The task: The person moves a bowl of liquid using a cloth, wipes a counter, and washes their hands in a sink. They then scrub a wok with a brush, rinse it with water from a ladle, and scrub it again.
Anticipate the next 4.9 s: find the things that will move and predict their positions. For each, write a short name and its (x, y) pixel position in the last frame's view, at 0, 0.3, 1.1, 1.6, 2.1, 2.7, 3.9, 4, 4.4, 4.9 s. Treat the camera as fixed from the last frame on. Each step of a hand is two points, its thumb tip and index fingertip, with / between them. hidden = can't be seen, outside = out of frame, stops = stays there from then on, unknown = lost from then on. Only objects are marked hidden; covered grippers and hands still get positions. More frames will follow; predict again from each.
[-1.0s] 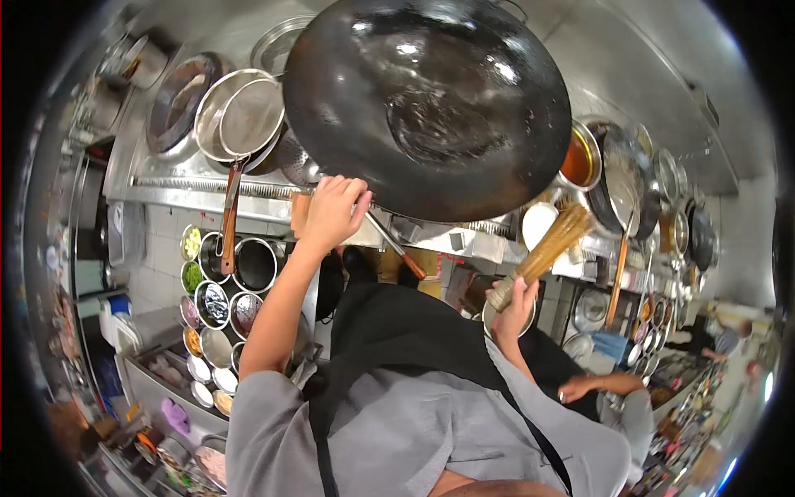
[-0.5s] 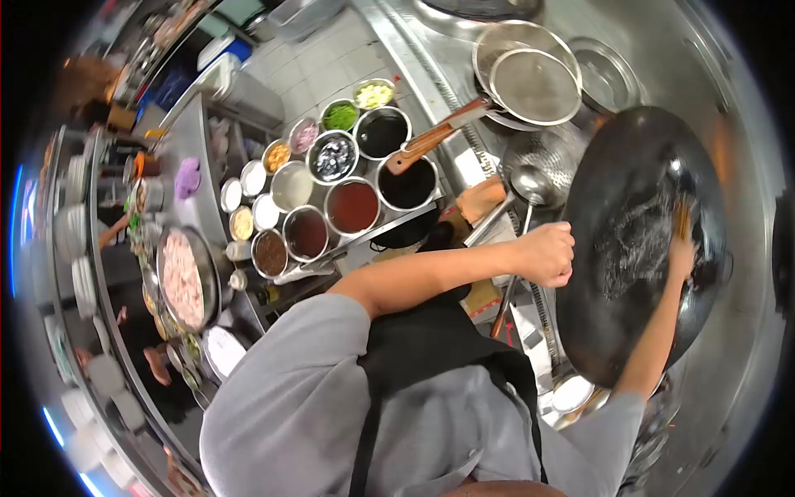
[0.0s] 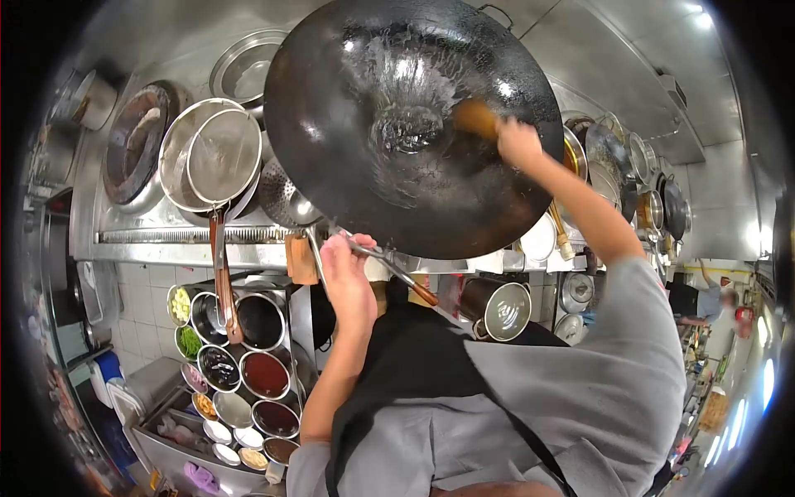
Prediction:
bamboo wok brush: (482, 121) (351, 85) (423, 191) (347, 86) (408, 47) (377, 75) (470, 130) (452, 86) (363, 178) (393, 71)
large black wok: (412, 127) (429, 134) (457, 132) (437, 134) (421, 127) (404, 144) (385, 141) (387, 144) (380, 146) (396, 144)
left hand: (336, 238)/(346, 234) (332, 227)/(351, 252) (335, 226)/(350, 250) (333, 227)/(352, 247) stops
right hand: (496, 134)/(495, 121) (380, 108)/(382, 101) (448, 204)/(447, 196) (374, 113)/(373, 98) (426, 69)/(426, 64) (385, 89)/(393, 84) (482, 142)/(485, 132) (459, 102)/(467, 95) (401, 197)/(389, 168) (410, 87)/(417, 84)

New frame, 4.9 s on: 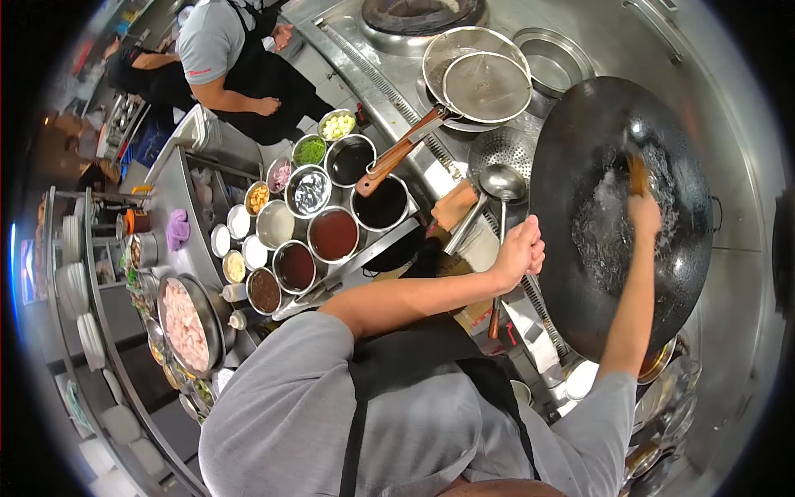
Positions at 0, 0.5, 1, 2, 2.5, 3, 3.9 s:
bamboo wok brush: (638, 178) (632, 284) (578, 245) (677, 273) (573, 255) (615, 164) (581, 248)
large black wok: (620, 221) (627, 220) (631, 239) (626, 227) (612, 206) (617, 208) (635, 250)
right hand: (638, 199)/(641, 202) (632, 299)/(639, 287) (578, 279)/(588, 261) (672, 291)/(678, 287) (584, 292)/(595, 264) (614, 193)/(625, 185) (581, 276)/(586, 267)

